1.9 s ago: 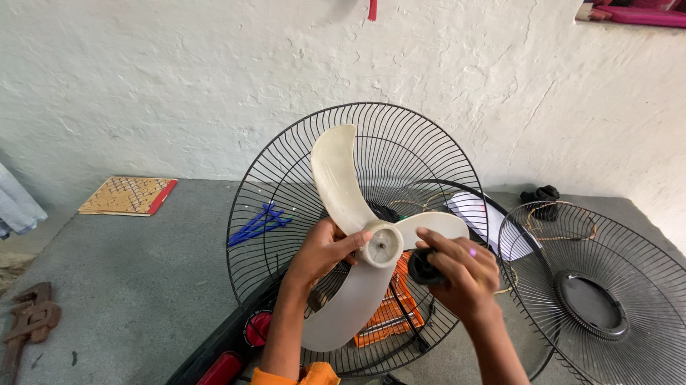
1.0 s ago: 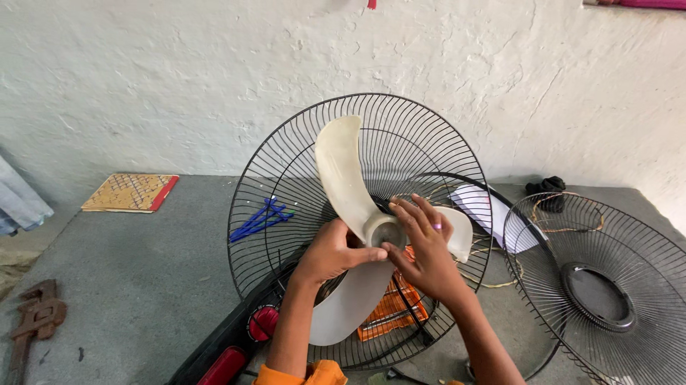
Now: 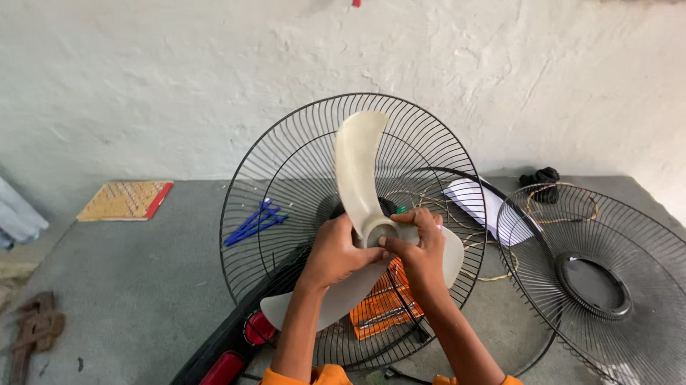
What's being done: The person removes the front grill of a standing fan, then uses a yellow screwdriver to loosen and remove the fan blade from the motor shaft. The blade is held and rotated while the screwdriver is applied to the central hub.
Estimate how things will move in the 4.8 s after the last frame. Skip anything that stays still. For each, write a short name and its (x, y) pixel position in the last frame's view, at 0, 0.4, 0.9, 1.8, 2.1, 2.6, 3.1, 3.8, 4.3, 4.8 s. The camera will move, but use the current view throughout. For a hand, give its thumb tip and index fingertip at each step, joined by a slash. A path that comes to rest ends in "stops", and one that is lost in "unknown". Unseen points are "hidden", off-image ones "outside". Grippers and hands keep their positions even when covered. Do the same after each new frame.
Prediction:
cream three-blade fan propeller: (379, 236) (382, 239) (382, 239) (384, 243) (386, 246) (388, 244) (397, 252) (384, 239) (327, 195) (333, 193)
left hand: (385, 252)/(372, 227) (387, 257)/(378, 234) (375, 232)/(376, 226) (375, 236)/(377, 235) (380, 238)/(376, 239) (385, 243)/(378, 232) (399, 249)/(394, 238) (382, 239)/(381, 229) (311, 205)/(308, 198) (319, 203)/(318, 194)
right hand: (384, 242)/(394, 221) (387, 246)/(398, 229) (390, 237)/(397, 222) (396, 240)/(397, 220) (396, 241)/(397, 221) (402, 239)/(401, 226) (418, 246)/(415, 232) (412, 240)/(416, 233) (484, 222)/(485, 219) (482, 222)/(467, 216)

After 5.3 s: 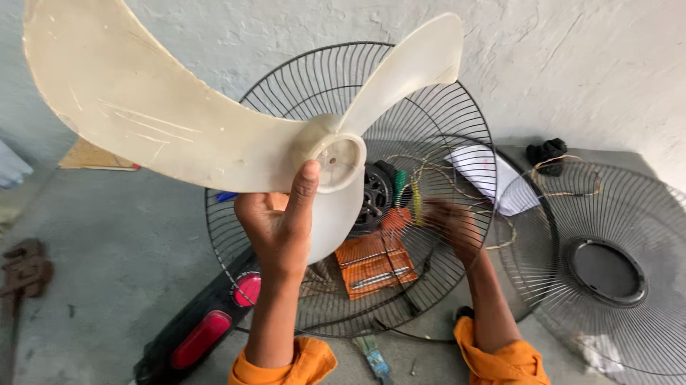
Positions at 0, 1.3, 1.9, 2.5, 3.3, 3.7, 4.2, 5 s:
cream three-blade fan propeller: (331, 157) (338, 172) (344, 177) (351, 177) (349, 178) (356, 185) (350, 182) (357, 188)
yellow screwdriver: (417, 201) (483, 213) (425, 237) (436, 234) (419, 248) (421, 244) (415, 246) (428, 238)
left hand: (310, 170)/(304, 157) (307, 160)/(319, 169) (319, 171)/(332, 179) (328, 173)/(339, 176) (325, 171)/(337, 175) (333, 169)/(342, 179) (325, 168)/(335, 182) (332, 168)/(338, 184)
right hand: (441, 203)/(433, 196) (473, 204)/(481, 204) (412, 236)/(417, 228) (421, 228)/(429, 223) (410, 265)/(405, 246) (414, 258)/(407, 240) (414, 261)/(401, 246) (404, 229)/(419, 221)

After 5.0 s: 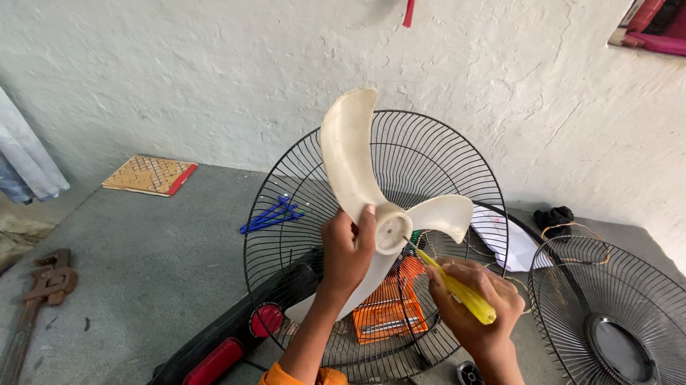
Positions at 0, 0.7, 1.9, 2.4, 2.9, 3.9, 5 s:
yellow screwdriver: (452, 283) (451, 285) (453, 279) (442, 273) (433, 279) (423, 290) (405, 294)
right hand: (433, 271)/(448, 265) (433, 275)/(444, 274) (431, 271)/(436, 270) (427, 264)/(436, 268) (419, 267)/(424, 272) (401, 280)/(413, 279) (386, 287)/(403, 297)

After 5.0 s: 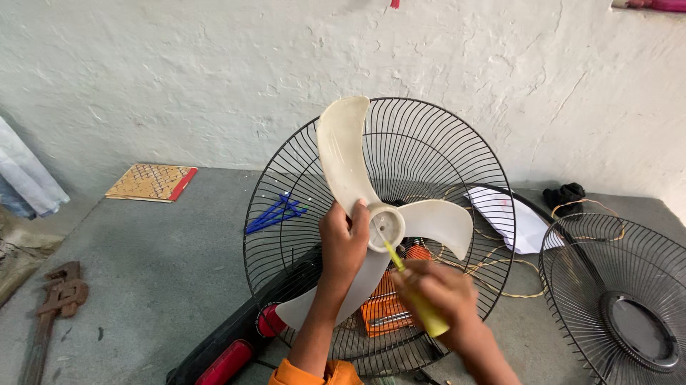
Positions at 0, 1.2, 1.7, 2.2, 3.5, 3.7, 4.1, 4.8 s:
cream three-blade fan propeller: (383, 227) (383, 229) (382, 231) (386, 230) (405, 240) (406, 239) (410, 240) (411, 244)
yellow screwdriver: (411, 287) (443, 261) (436, 249) (453, 260) (463, 311) (476, 307) (470, 317) (480, 310)
left hand: (364, 203)/(364, 217) (363, 202)/(363, 218) (364, 202)/(362, 221) (366, 203)/(365, 220) (394, 220)/(391, 222) (394, 218)/(393, 218) (399, 223)/(397, 226) (403, 224)/(403, 223)
right hand: (392, 281)/(409, 290) (440, 262)/(436, 249) (448, 246)/(438, 247) (455, 257)/(448, 261) (460, 328)/(453, 304) (467, 320)/(462, 298) (463, 327)/(459, 310) (467, 308)/(465, 296)

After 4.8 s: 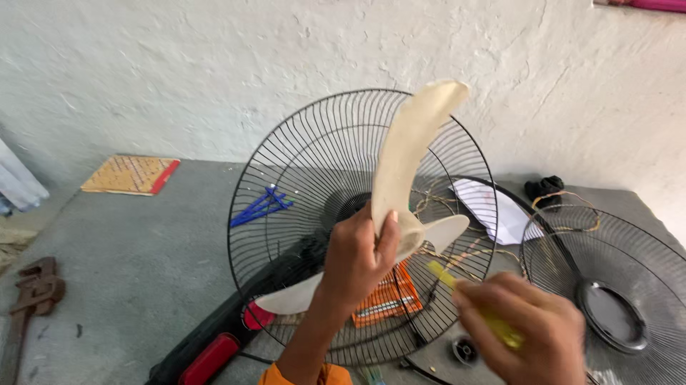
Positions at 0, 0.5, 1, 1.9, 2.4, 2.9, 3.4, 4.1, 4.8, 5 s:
cream three-blade fan propeller: (402, 234) (405, 247) (437, 330) (381, 226) (386, 225) (382, 225) (387, 224) (384, 230) stops
yellow screwdriver: (469, 299) (588, 298) (609, 298) (447, 292) (458, 292) (454, 284) (461, 280) (444, 296) (442, 296) (453, 299)
left hand: (395, 215)/(394, 214) (374, 211)/(378, 229) (395, 296)/(395, 275) (362, 202)/(360, 213) (367, 202)/(369, 207) (363, 199)/(364, 211) (373, 204)/(374, 204) stops
right hand: (457, 298)/(454, 286) (579, 315)/(583, 297) (576, 323)/(588, 303) (434, 299)/(437, 284) (443, 295)/(443, 280) (438, 284)/(442, 264) (444, 282)/(441, 263) (437, 306)/(426, 281) (429, 295)/(422, 271) (437, 294)/(431, 274)

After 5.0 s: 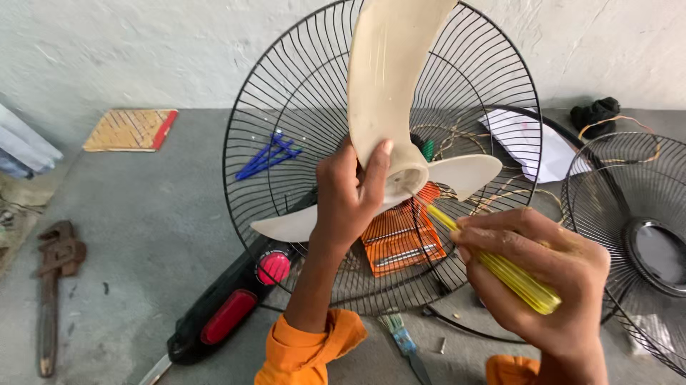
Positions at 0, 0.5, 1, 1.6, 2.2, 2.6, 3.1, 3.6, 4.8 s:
cream three-blade fan propeller: (401, 174) (411, 170) (420, 174) (411, 171) stops
yellow screwdriver: (487, 255) (468, 240) (451, 233) (457, 243) (464, 253) (464, 250) (460, 255) (454, 259) (471, 255)
left hand: (388, 142)/(383, 147) (399, 145)/(394, 146) (403, 147)/(400, 153) (399, 146)/(395, 145) (394, 137)/(394, 140) stops
right hand: (466, 249)/(459, 227) (455, 240)/(453, 216) (429, 233)/(428, 209) (442, 246)/(441, 225) (446, 251)/(447, 231) (447, 248)/(448, 228) (439, 249)/(436, 225) (436, 245)/(432, 226) (449, 249)/(449, 229)

